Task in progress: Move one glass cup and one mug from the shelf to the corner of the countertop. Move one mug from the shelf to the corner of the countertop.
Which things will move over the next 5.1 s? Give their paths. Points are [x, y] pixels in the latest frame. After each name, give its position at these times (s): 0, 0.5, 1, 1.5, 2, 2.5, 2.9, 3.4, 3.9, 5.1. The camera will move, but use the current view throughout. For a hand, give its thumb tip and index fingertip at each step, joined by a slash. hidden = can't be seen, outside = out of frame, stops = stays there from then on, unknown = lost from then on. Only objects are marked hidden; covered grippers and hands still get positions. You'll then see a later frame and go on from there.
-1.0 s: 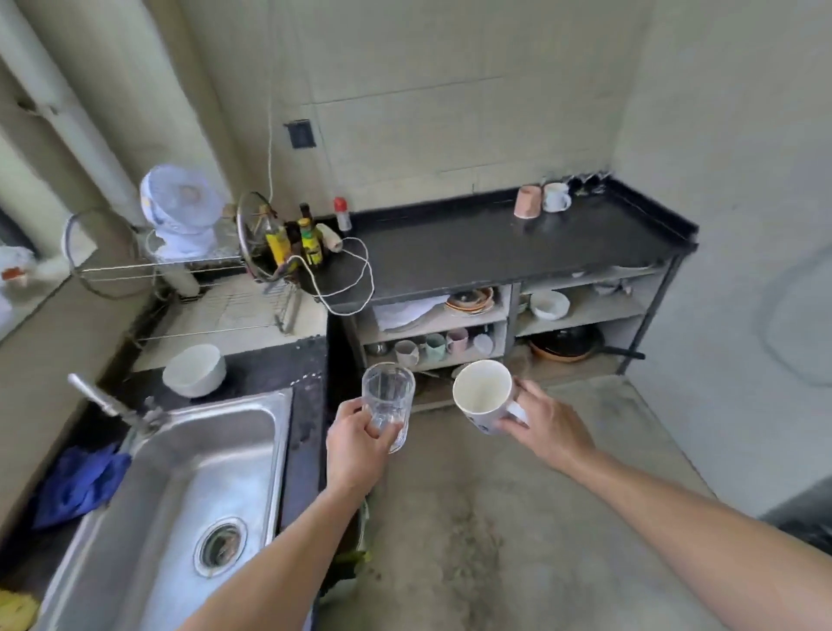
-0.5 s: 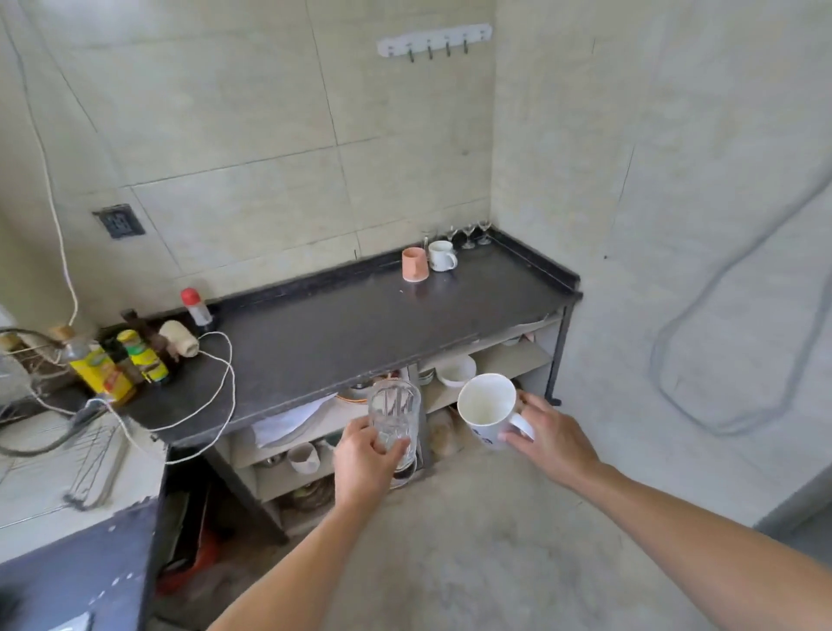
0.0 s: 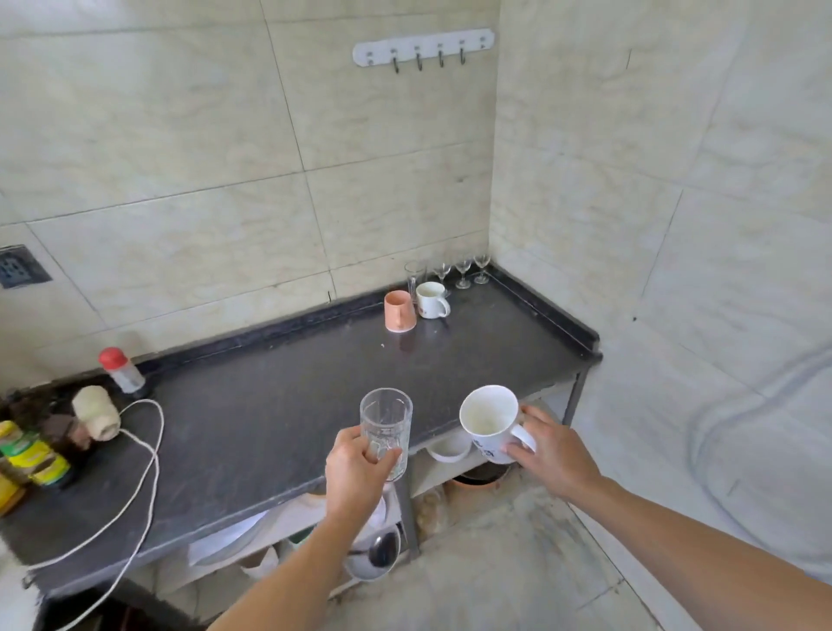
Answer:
clear glass cup with handle: [386, 429] [379, 336] [401, 336] [405, 333] stops
white mug with blue print: [491, 423] [458, 331] [449, 319] stops
left hand: [396, 448]/[375, 468] [384, 336]/[369, 347] [409, 330]/[400, 338] [416, 331]/[405, 334] [416, 330]/[409, 339] [358, 350]/[351, 362] [274, 546]/[273, 572] outside unknown
right hand: [504, 443]/[511, 418] [463, 335]/[470, 327] [456, 319]/[457, 315] [453, 322]/[457, 322] [456, 320]/[466, 321] [390, 314]/[387, 307] [295, 432]/[278, 421] outside unknown

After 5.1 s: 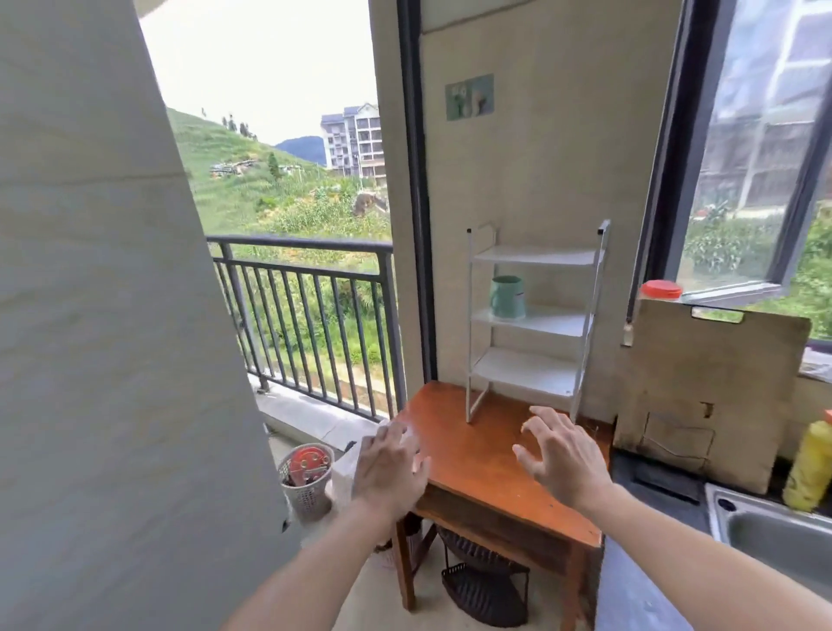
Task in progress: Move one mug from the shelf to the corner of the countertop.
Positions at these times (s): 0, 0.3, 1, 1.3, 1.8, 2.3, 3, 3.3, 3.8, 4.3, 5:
mint green mug: [507, 297] [507, 297] [507, 297] [507, 297] [525, 304] [548, 325] outside hidden hidden hidden hidden
left hand: [429, 454]/[420, 450] [445, 378]/[438, 377] [453, 295]/[449, 295] [490, 278]/[487, 264] [496, 279]/[498, 260] [511, 286]/[515, 264] [818, 520]/[820, 514] outside unknown
right hand: [518, 452]/[528, 436] [516, 388]/[529, 382] [485, 299]/[495, 285] [515, 305]/[520, 287] [531, 297]/[536, 303] [548, 328]/[553, 337] outside unknown

